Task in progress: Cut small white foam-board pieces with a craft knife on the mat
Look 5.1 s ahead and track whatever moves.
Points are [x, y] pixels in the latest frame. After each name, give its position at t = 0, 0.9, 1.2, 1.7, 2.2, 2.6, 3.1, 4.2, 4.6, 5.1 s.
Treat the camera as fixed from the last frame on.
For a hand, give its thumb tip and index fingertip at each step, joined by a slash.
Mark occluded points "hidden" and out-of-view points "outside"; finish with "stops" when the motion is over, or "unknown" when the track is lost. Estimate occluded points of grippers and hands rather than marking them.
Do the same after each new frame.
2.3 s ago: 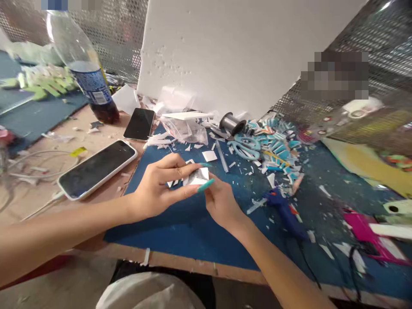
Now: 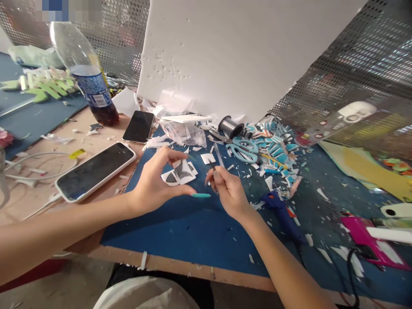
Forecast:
green-handled craft knife: [214, 174] [205, 188] stops
small white foam piece with grey star print: [185, 172] [189, 177] [189, 178] [189, 180] [190, 183] stops
left hand: [198, 194]/[187, 160] [198, 200]/[199, 164] [196, 200]/[197, 165] [192, 201]/[195, 166] [194, 203]/[198, 169] [192, 205]/[196, 169] [196, 206]/[199, 169] [198, 206]/[200, 173] [198, 208]/[201, 175] [195, 206]/[198, 170]
right hand: [215, 174]/[208, 183] [208, 184]/[207, 194] [207, 183]/[205, 194] [210, 188]/[205, 194] [208, 193]/[202, 195] [209, 191]/[203, 196] [209, 191]/[201, 193] [209, 189]/[201, 192] [205, 188]/[198, 190] [209, 191]/[200, 190]

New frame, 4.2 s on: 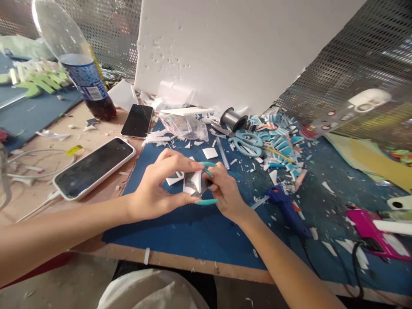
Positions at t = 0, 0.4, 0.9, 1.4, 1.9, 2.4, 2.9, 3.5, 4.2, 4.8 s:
left hand: [201, 203]/[203, 168] [201, 205]/[204, 170] [198, 203]/[201, 165] [199, 205]/[204, 168] [200, 202]/[203, 169] [201, 202]/[204, 172] [201, 211]/[207, 174] [198, 206]/[204, 166] [200, 210]/[211, 173] [201, 206]/[205, 168]
right hand: [212, 185]/[204, 187] [208, 183]/[201, 185] [213, 187]/[203, 185] [208, 183]/[200, 185] [210, 185]/[199, 186] [207, 182]/[197, 186] [205, 184]/[197, 187] [210, 182]/[199, 185] [210, 183]/[195, 184] [213, 182]/[201, 184]

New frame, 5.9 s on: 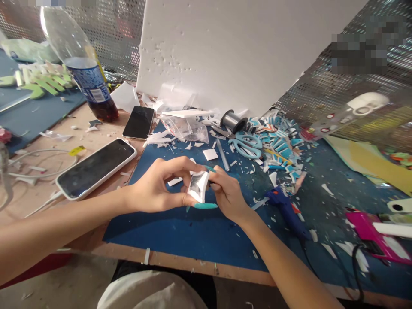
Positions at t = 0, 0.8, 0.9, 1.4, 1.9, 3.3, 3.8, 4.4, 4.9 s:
green-handled craft knife: [210, 184] [209, 182] [209, 181] [225, 169] [212, 176] [210, 178] stops
small white foam piece with grey star print: [198, 186] [197, 189] [197, 188] [195, 173] [197, 177] [196, 181] stops
left hand: [197, 203]/[203, 173] [201, 205]/[204, 179] [201, 203]/[204, 177] [199, 186]/[200, 161] [202, 194]/[196, 167] [200, 196]/[198, 174] [201, 195]/[202, 168] [200, 195]/[204, 168] [200, 196]/[206, 169]
right hand: [214, 183]/[205, 189] [211, 186]/[201, 191] [213, 183]/[204, 189] [230, 167]/[215, 178] [216, 170]/[214, 189] [212, 173]/[210, 194] [211, 176]/[209, 194] [211, 178]/[211, 195] [214, 178]/[212, 194]

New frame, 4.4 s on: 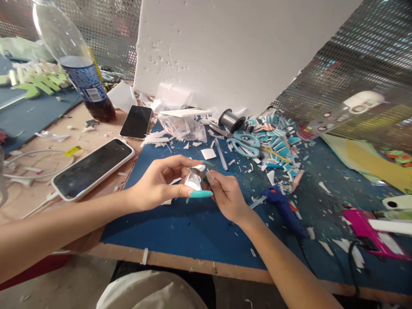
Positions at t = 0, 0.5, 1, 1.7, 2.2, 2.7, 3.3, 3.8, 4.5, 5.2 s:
green-handled craft knife: [206, 180] [207, 180] [207, 183] [207, 186] [223, 171] [214, 174] [212, 175] [223, 165] [216, 174] [222, 173]
small white foam piece with grey star print: [194, 179] [194, 180] [195, 183] [195, 187] [192, 174] [190, 174] [190, 175] [191, 173] [188, 171] [191, 174]
left hand: [197, 194]/[201, 168] [198, 195]/[203, 168] [201, 198]/[204, 173] [200, 202]/[205, 174] [197, 187]/[198, 164] [192, 181]/[194, 167] [191, 179]/[193, 168] [195, 183]/[191, 166] [198, 191]/[181, 162] [193, 180]/[190, 171]
right hand: [208, 177]/[208, 194] [211, 177]/[210, 193] [207, 178]/[208, 195] [210, 180]/[214, 205] [225, 170]/[208, 176] [199, 180]/[194, 177] [197, 178]/[193, 183] [207, 166]/[203, 168] [197, 181]/[193, 180] [203, 180]/[198, 177]

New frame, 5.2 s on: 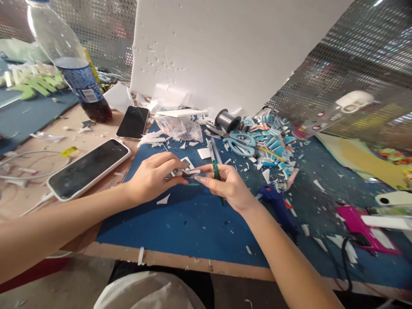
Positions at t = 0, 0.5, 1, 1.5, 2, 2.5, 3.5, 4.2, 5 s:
green-handled craft knife: [216, 171] [220, 172] [219, 172] [205, 172] [203, 176] [203, 177] [207, 165] [209, 164] [211, 164]
small white foam piece with grey star print: [187, 173] [193, 175] [191, 177] [183, 164] [186, 166] [187, 167] [190, 159] [193, 170] [196, 170]
left hand: [188, 178]/[185, 169] [187, 182]/[199, 152] [189, 192]/[203, 157] [187, 180]/[183, 142] [188, 182]/[186, 148] [187, 180]/[185, 145] [186, 162]/[190, 148] [180, 154]/[183, 167] [180, 154]/[177, 163]
right hand: [198, 178]/[193, 175] [205, 180]/[197, 176] [206, 180]/[190, 173] [206, 173]/[204, 184] [201, 174]/[204, 188] [200, 176]/[203, 192] [209, 162]/[196, 171] [204, 166]/[203, 183] [205, 167]/[206, 185]

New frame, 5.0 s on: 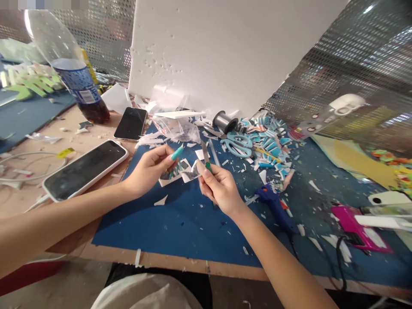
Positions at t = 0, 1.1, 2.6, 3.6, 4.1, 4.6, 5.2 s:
green-handled craft knife: [208, 165] [205, 170] [199, 181] stops
small white foam piece with grey star print: [192, 171] [195, 170] [185, 170] [186, 176] [186, 178] [186, 181] [182, 174]
left hand: [177, 155]/[175, 164] [187, 189]/[190, 156] [189, 185]/[192, 158] [188, 191]/[196, 162] [188, 193]/[196, 163] [188, 196]/[197, 165] [183, 189]/[191, 158]
right hand: [202, 168]/[203, 186] [205, 162]/[197, 175] [200, 174]/[207, 191] [196, 176]/[209, 191] [197, 176]/[207, 192] [197, 176]/[208, 191] [202, 174]/[211, 193]

